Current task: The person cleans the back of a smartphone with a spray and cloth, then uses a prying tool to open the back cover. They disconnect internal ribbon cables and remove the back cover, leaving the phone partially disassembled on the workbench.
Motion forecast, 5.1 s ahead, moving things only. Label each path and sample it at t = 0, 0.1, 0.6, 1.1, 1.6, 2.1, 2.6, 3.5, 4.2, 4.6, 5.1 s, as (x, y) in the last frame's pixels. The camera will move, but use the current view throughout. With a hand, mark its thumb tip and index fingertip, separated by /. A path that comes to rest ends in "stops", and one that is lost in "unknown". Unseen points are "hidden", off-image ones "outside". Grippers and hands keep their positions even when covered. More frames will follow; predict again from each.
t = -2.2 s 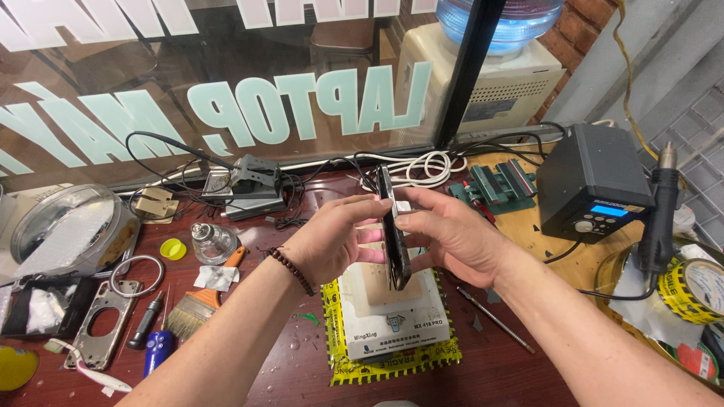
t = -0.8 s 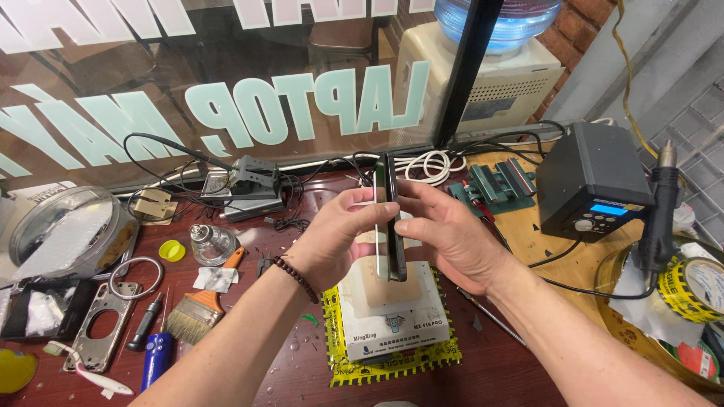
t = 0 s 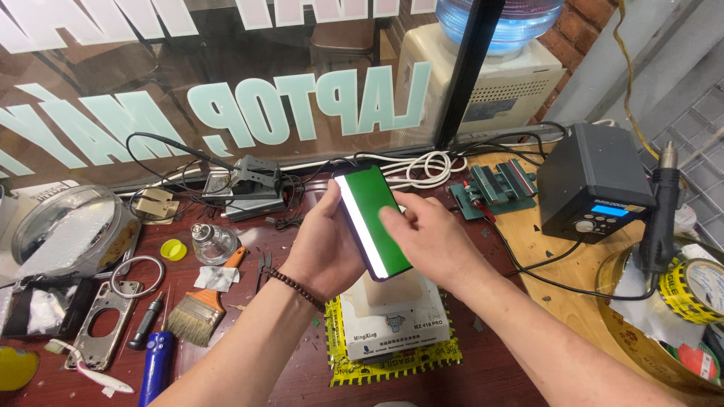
black smartphone: (372, 222) (373, 221) (377, 221) (372, 222) (380, 215) (383, 219) (368, 225) (162, 292) (0, 326) outside outside
left hand: (332, 180)/(376, 182) (337, 177)/(379, 181) (339, 172)/(391, 190) (372, 207)/(375, 182) (401, 236)/(379, 178) (404, 236)/(389, 176) (369, 210)/(370, 185) (140, 252)/(180, 262) outside/(13, 283) outside outside
right hand: (381, 220)/(385, 195) (365, 242)/(382, 201) (370, 246)/(370, 215) (381, 255)/(363, 197) (388, 196)/(373, 166) (387, 214)/(366, 169) (389, 182)/(382, 159) (225, 236)/(224, 228) (44, 237)/(55, 250) outside outside

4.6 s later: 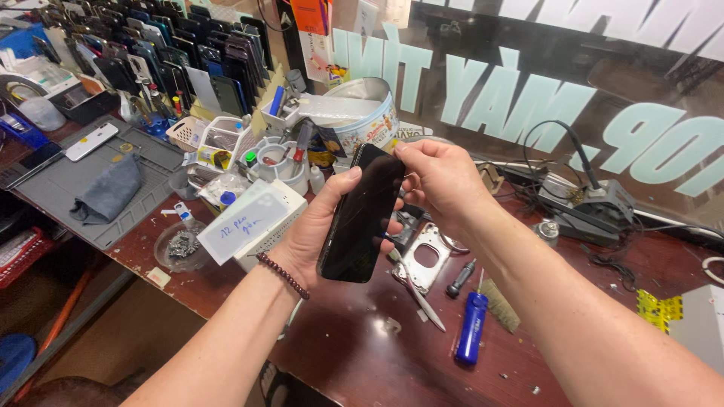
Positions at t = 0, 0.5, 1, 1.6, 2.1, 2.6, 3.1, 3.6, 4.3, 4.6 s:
black smartphone: (362, 215) (247, 162) (321, 170) (289, 164) (288, 170) (300, 159) (397, 185) (612, 299) outside outside
left hand: (354, 168)/(395, 185) (234, 118)/(273, 141) (230, 152)/(241, 156) (173, 130)/(175, 136) (153, 159)/(161, 153) (161, 113)/(162, 117) (398, 155)/(390, 160) (605, 254)/(601, 293) outside outside
right hand: (399, 149)/(395, 159) (280, 122)/(270, 141) (348, 134)/(328, 142) (308, 126)/(290, 135) (310, 135)/(293, 144) (327, 124)/(309, 131) (448, 132)/(412, 140) (708, 274)/(661, 260) outside outside

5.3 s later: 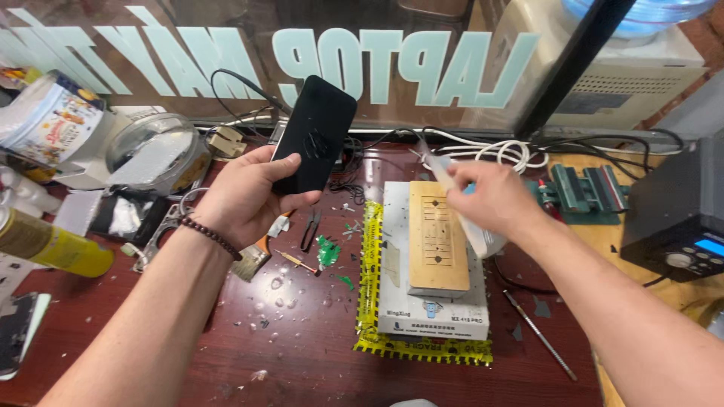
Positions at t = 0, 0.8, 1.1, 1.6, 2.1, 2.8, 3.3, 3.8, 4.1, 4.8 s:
black smartphone: (313, 136) (423, 206) (425, 213) (429, 213) (430, 213) (427, 209) (423, 208) (464, 195) (445, 202) (445, 201)
blue-handled prying blade: (511, 237) (523, 218) (505, 174) (472, 185) (458, 200) (470, 180) (495, 179) (478, 156) (511, 132) (476, 141)
translucent plastic sheet: (458, 201) (446, 249) stops
left hand: (291, 155)/(300, 154) (399, 210)/(402, 208) (406, 212)/(408, 207) (406, 195)/(406, 207) (407, 195)/(408, 199) (406, 186)/(403, 183) (397, 186)/(398, 187) (434, 179)/(446, 170) (433, 164)/(451, 166) (436, 162)/(451, 164)
right hand: (449, 192)/(456, 193) (524, 207)/(513, 207) (518, 179)/(518, 160) (483, 190)/(479, 177) (473, 209)/(469, 195) (475, 182)/(474, 168) (502, 173)/(495, 170) (486, 156)/(483, 148) (516, 137)/(512, 126) (488, 145)/(482, 125)

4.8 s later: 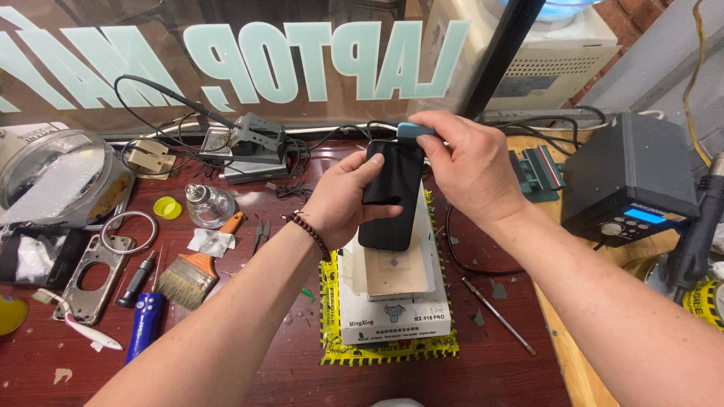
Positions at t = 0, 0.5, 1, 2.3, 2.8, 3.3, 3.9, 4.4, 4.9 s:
black smartphone: (391, 196) (390, 196) (391, 198) (395, 198) (389, 197) (395, 199) (379, 198) (356, 196) (375, 210)
blue-handled prying blade: (413, 133) (399, 139) (403, 129) (391, 127) (381, 132) (388, 129) (422, 107) (438, 219) (437, 276)
left hand: (378, 157)/(393, 157) (379, 159)/(392, 159) (379, 163)/(392, 159) (371, 153)/(399, 151) (359, 149)/(395, 155) (370, 153)/(403, 157) (344, 155)/(375, 162) (311, 158)/(334, 156) (334, 165)/(364, 170)
right hand: (426, 136)/(418, 116) (412, 143)/(405, 129) (412, 134)/(401, 124) (400, 134)/(391, 130) (393, 138)/(384, 121) (394, 134)/(382, 133) (425, 117)/(425, 89) (442, 214)/(433, 205) (431, 215)/(440, 202)

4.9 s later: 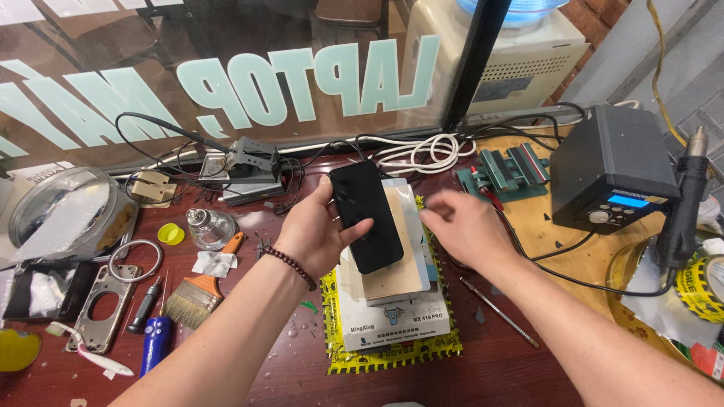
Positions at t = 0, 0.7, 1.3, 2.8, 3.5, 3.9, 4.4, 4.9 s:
black smartphone: (366, 216) (385, 219) (394, 217) (389, 214) (389, 213) (385, 212) (382, 211) (379, 211)
left hand: (325, 177)/(353, 179) (374, 175)/(383, 171) (380, 182)/(381, 156) (366, 174)/(362, 165) (376, 183)/(365, 159) (374, 190)/(360, 157) (373, 198)/(365, 166) (370, 199)/(367, 172)
right hand: (422, 217)/(430, 204) (377, 160)/(375, 157) (380, 159)/(369, 159) (372, 196)/(358, 181) (386, 196)/(361, 165) (393, 218)/(370, 192) (387, 222)/(365, 193) (397, 230)/(369, 209)

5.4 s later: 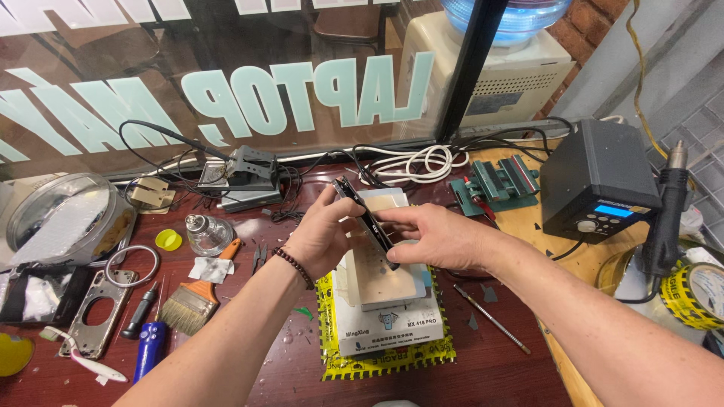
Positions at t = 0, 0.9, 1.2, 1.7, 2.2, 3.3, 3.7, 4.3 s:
black smartphone: (365, 222) (364, 216) (361, 216) (358, 210) (366, 202) (388, 207) (385, 209) (375, 203)
left hand: (360, 209)/(355, 191) (348, 190)/(354, 195) (344, 190)/(352, 195) (336, 178)/(349, 190) (342, 169)/(367, 207) (416, 212)/(392, 154) (408, 201)/(386, 159) (383, 178)/(375, 147)
right hand: (391, 259)/(365, 220) (388, 244)/(374, 210) (383, 240)/(361, 209) (389, 236)/(355, 176) (391, 208)/(354, 165) (403, 184)/(381, 164) (404, 170)/(376, 153) (383, 153)/(374, 150)

